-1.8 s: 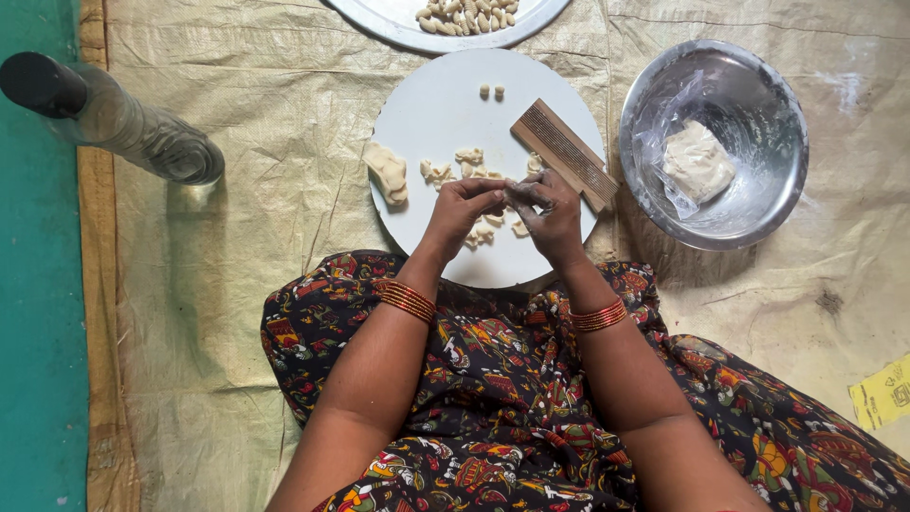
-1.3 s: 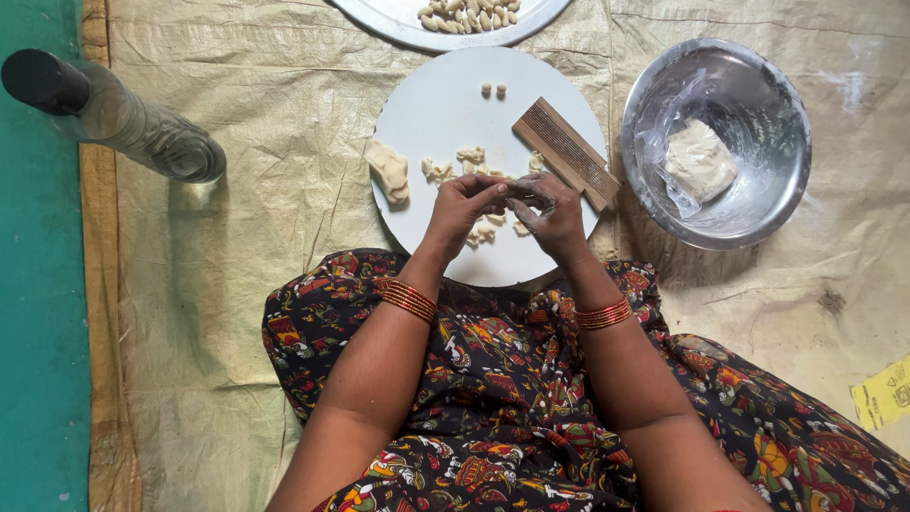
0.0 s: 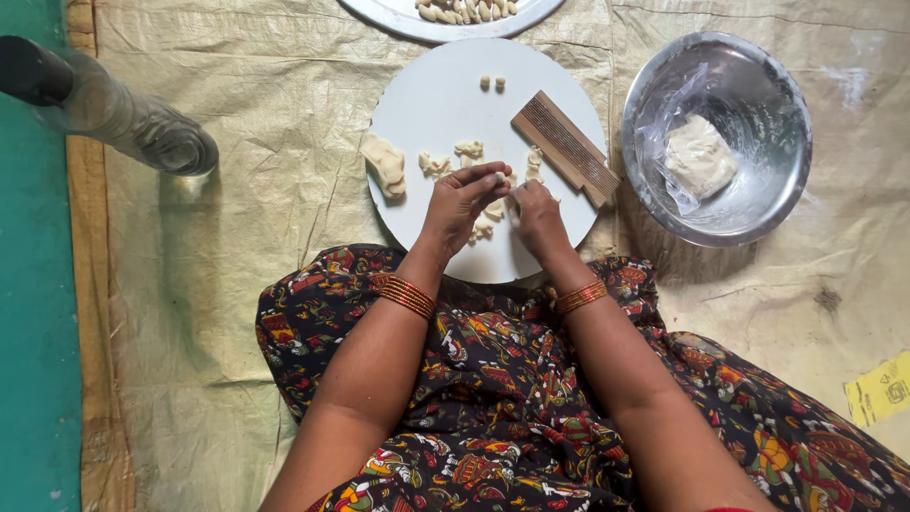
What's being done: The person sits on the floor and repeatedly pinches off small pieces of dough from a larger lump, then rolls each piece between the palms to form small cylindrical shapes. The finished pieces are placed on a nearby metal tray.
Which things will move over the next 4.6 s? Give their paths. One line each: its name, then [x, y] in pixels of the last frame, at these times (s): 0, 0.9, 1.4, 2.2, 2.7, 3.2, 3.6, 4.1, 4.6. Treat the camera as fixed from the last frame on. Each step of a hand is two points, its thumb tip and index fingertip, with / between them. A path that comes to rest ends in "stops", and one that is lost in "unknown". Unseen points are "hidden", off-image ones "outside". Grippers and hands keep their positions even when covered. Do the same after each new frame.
small dough piece: [509, 181] [508, 172] [521, 95] stops
small dough piece: [533, 171] hidden hidden [537, 175] [506, 188] [507, 190] [527, 191] [495, 191] [500, 183]
left hand: [492, 178]/[501, 166] [484, 176]/[483, 161] [478, 168]/[476, 157] [480, 175]/[482, 168] [498, 183]/[503, 177] [500, 188]/[504, 182] [508, 202]/[512, 191] [498, 203]/[497, 180] [487, 168]/[491, 161]
right hand: [511, 204]/[512, 198] [507, 172]/[516, 172] [512, 203]/[513, 198] [542, 172]/[543, 172] [510, 188]/[504, 180] [505, 194]/[508, 187] [534, 185]/[533, 183] [550, 173]/[540, 171] [510, 198]/[506, 180]

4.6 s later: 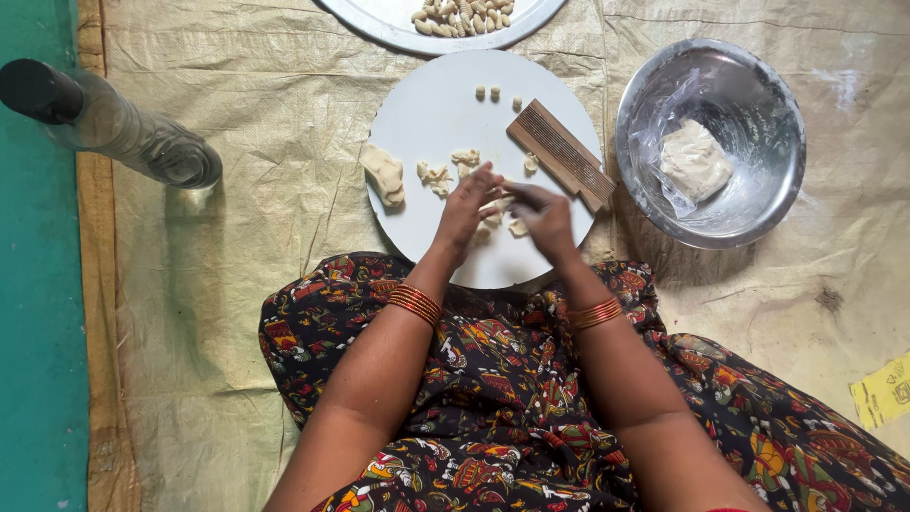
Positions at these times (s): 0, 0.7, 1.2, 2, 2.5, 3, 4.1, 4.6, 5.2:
small dough piece: [499, 191] hidden hidden hidden hidden [462, 201] [500, 195] stops
left hand: [486, 176]/[490, 168] [388, 166]/[459, 133] [386, 160]/[439, 129] [400, 161]/[459, 135] [386, 163]/[452, 137] [405, 152]/[485, 141] [501, 193]/[506, 190] [502, 192]/[504, 190] [508, 196]/[506, 196]
right hand: [509, 205]/[505, 187] [448, 275]/[449, 204] [449, 251]/[454, 186] [454, 269]/[462, 187] [447, 283]/[454, 200] [503, 199]/[498, 170] [507, 203]/[506, 190] [512, 204]/[508, 190] [512, 199]/[518, 195]

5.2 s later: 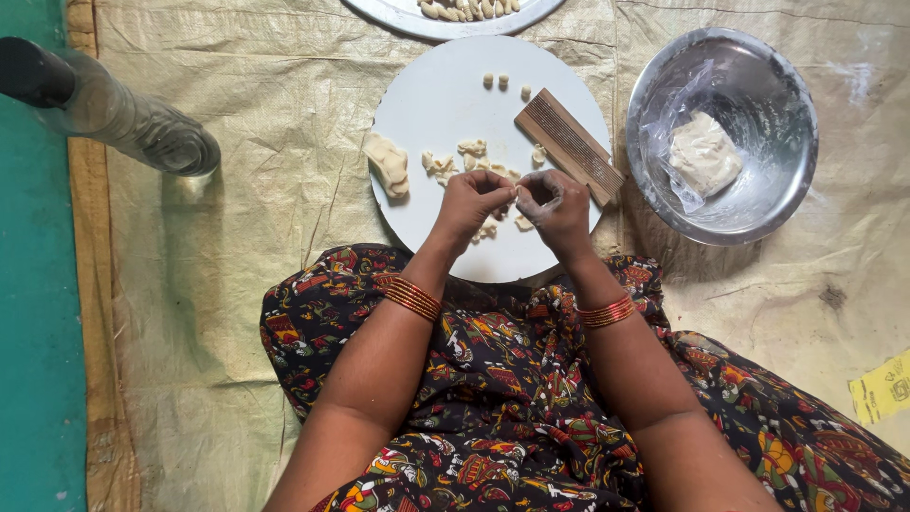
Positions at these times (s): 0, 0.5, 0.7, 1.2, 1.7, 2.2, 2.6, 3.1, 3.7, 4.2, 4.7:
small dough piece: [515, 189] [517, 176] [517, 180] [500, 192] [482, 106] stops
small dough piece: [532, 192] [532, 192] [532, 192] [532, 192] [532, 192] [515, 185] [511, 188] [513, 189] [515, 183] [509, 176] [511, 185]
left hand: [512, 190]/[510, 189] [503, 181]/[508, 171] [499, 176]/[504, 169] [489, 192]/[474, 151] [486, 177]/[475, 157] [503, 185]/[509, 176] [504, 186]/[507, 184] [509, 188]/[508, 193] [505, 186]/[512, 178] [504, 185]/[499, 174] [504, 187]/[506, 177]
right hand: [516, 192]/[522, 188] [508, 198]/[509, 197] [522, 185]/[515, 180] [504, 195]/[505, 183] [518, 184]/[515, 167] [523, 191]/[514, 179] [513, 196]/[513, 181] [516, 194]/[521, 187] [529, 194]/[528, 188] [516, 190]/[513, 177] [516, 190]/[510, 180]

